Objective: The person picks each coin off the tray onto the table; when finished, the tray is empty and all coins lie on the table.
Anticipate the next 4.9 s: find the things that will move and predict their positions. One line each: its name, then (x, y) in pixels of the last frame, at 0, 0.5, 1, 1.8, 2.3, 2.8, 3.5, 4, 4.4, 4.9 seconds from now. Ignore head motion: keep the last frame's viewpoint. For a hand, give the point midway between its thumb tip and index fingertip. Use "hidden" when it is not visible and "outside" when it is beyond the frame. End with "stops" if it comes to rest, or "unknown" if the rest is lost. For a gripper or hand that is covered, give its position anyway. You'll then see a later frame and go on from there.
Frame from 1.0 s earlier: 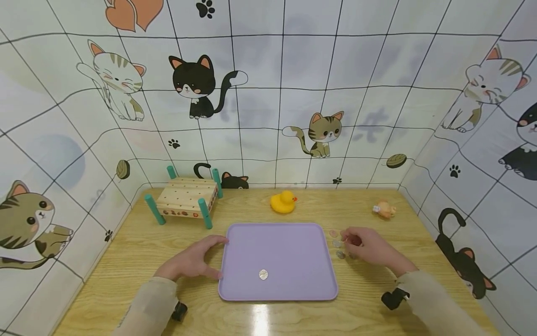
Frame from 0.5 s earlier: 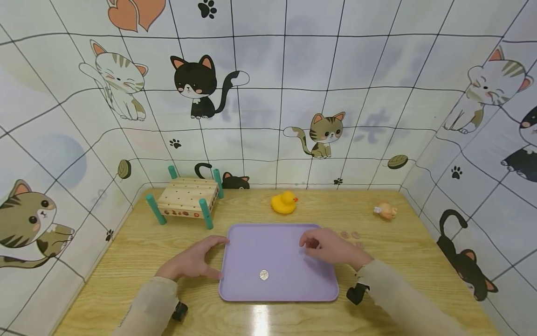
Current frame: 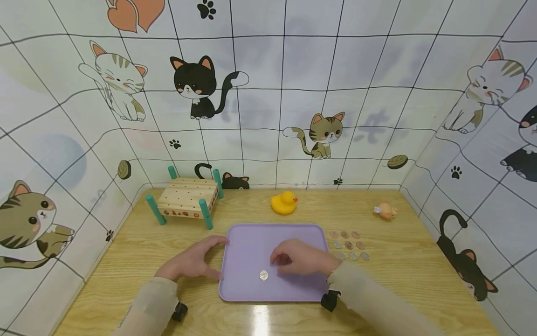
silver coin: (263, 275) (263, 275) (263, 275) (264, 276) (264, 274) (275, 264) (315, 253) (326, 257) (334, 261) (344, 266)
right hand: (279, 269) (267, 277) (267, 277) (269, 277) (269, 275) (278, 265) (318, 254) (340, 256) (348, 263) (347, 265)

